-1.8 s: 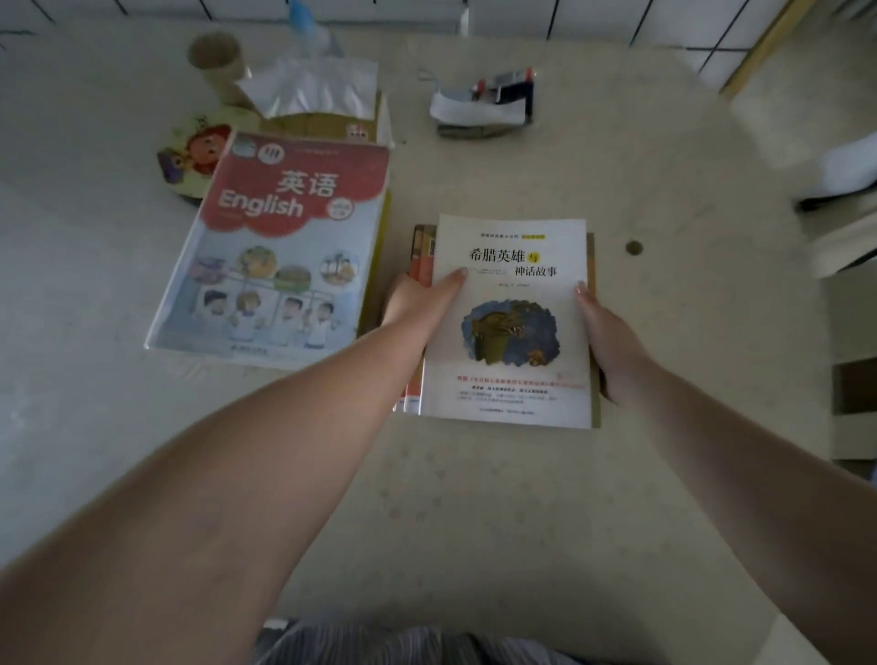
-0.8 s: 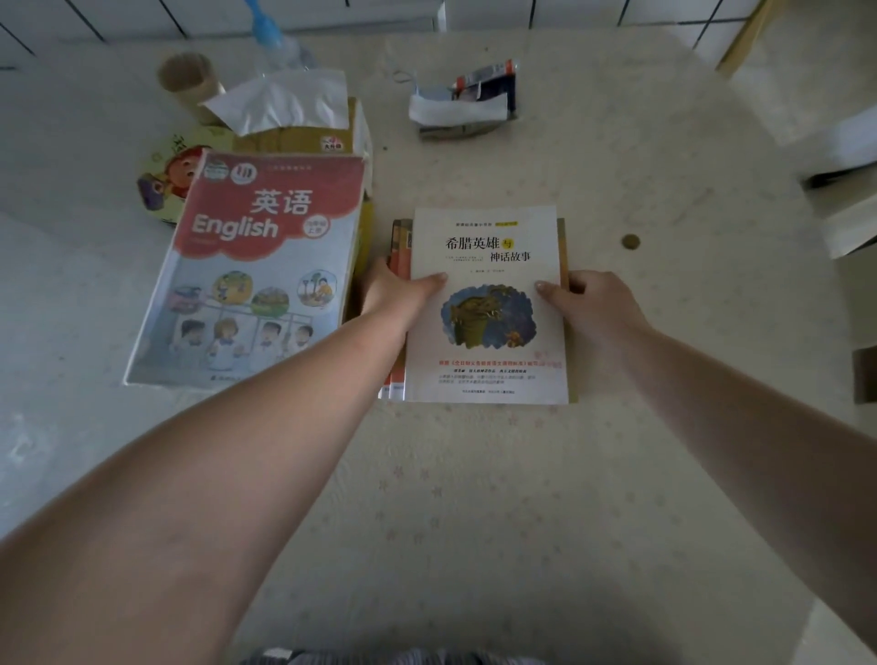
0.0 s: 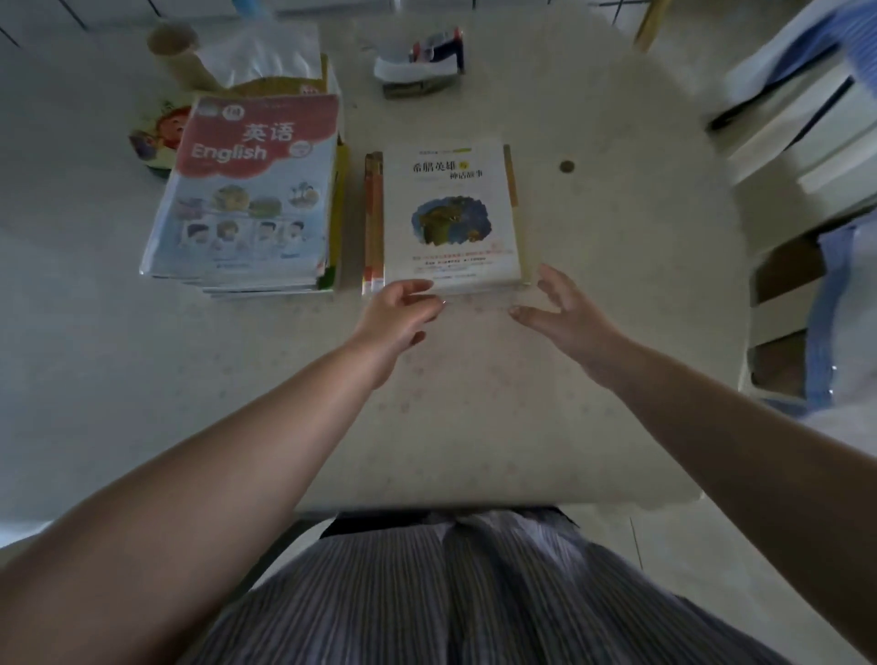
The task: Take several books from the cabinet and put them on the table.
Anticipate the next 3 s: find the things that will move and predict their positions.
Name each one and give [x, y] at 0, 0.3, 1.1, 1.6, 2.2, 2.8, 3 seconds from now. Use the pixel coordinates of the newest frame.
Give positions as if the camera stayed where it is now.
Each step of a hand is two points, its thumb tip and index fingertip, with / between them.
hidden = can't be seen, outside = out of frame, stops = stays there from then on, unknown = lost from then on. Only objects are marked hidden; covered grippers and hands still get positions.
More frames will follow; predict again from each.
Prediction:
left hand: [446, 298]/[436, 285] [452, 386]/[450, 370] outside outside unknown
right hand: [505, 309]/[523, 264] [495, 422]/[520, 375] outside outside unknown

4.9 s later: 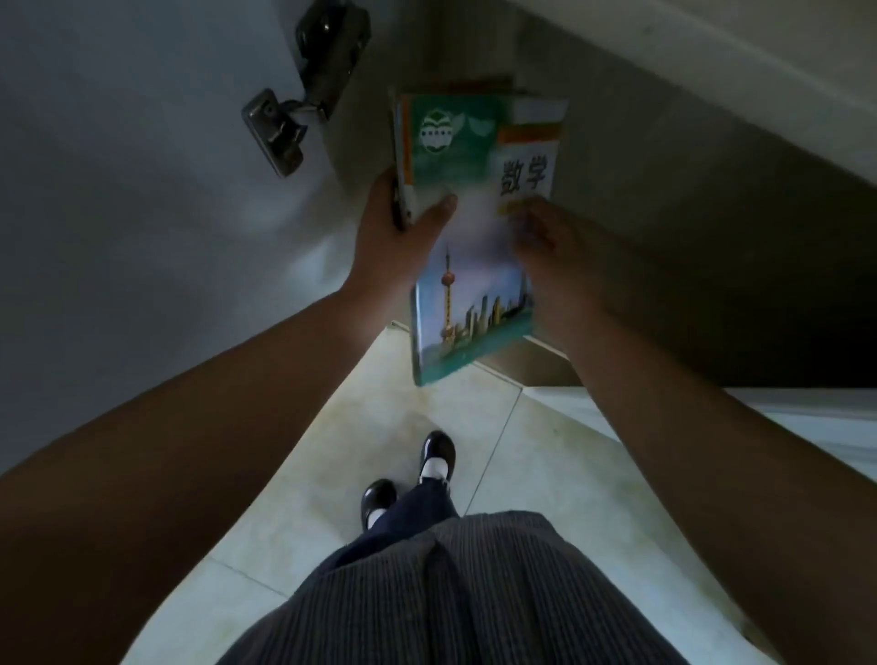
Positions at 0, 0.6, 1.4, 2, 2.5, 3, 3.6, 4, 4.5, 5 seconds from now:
book stack with green math textbook on top: [473, 230] [438, 460] outside outside outside outside outside outside hidden hidden
left hand: [457, 198]/[429, 176] [383, 370]/[406, 357] [267, 586]/[301, 554] outside outside outside outside outside unknown
right hand: [504, 238]/[511, 218] [540, 423]/[497, 401] [457, 657]/[438, 594] outside outside outside outside unknown

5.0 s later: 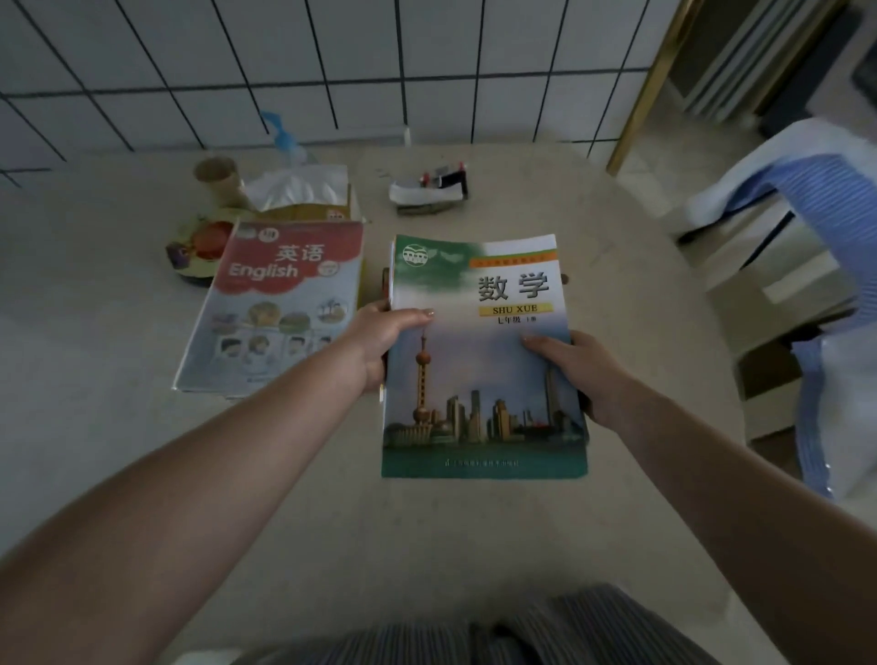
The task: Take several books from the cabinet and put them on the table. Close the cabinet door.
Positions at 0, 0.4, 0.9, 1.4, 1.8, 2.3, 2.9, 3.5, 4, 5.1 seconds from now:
book stack with green math textbook on top: [481, 357] [461, 307] [458, 308] [456, 302] [454, 294] [448, 293] [448, 293] [448, 293] hidden hidden
left hand: [434, 319]/[429, 312] [419, 279]/[411, 277] [420, 281]/[412, 283] [417, 334]/[402, 338] [415, 327]/[406, 334] [419, 385]/[382, 369] [474, 531]/[455, 492] outside outside unknown
right hand: [522, 336]/[518, 338] [488, 288]/[493, 298] [500, 295]/[510, 300] [506, 314]/[508, 312] [505, 307]/[505, 304] [495, 395]/[509, 366] [523, 547]/[530, 492] outside outside unknown

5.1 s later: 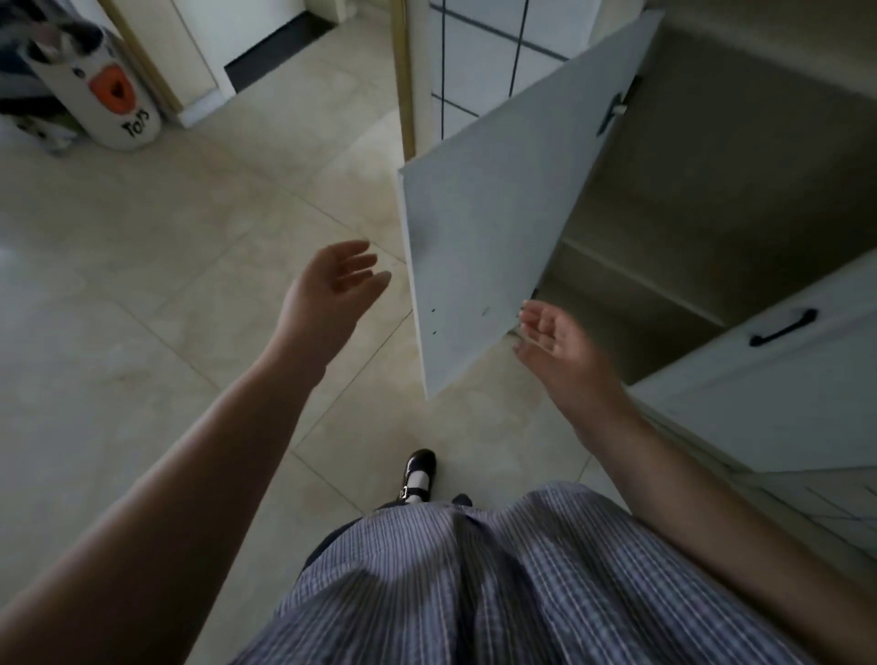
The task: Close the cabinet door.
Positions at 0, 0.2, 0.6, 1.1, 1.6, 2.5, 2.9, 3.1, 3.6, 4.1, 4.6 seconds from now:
white cabinet door with black handle: [504, 213] [504, 213] [500, 104] [521, 116] [629, 178] [780, 216] [782, 188] [774, 181] [769, 171] [767, 176] [767, 182]
left hand: [386, 276]/[368, 245] [384, 165]/[364, 119] [447, 161]/[458, 165] [457, 222]/[507, 186] [623, 275]/[662, 227] [857, 190]/outside outside outside outside [871, 114]/outside [868, 129]/outside
right hand: [508, 339]/[516, 301] [465, 206]/[482, 152] [424, 135]/[485, 125] [447, 185]/[498, 157] [633, 249]/[684, 212] outside outside outside outside outside outside

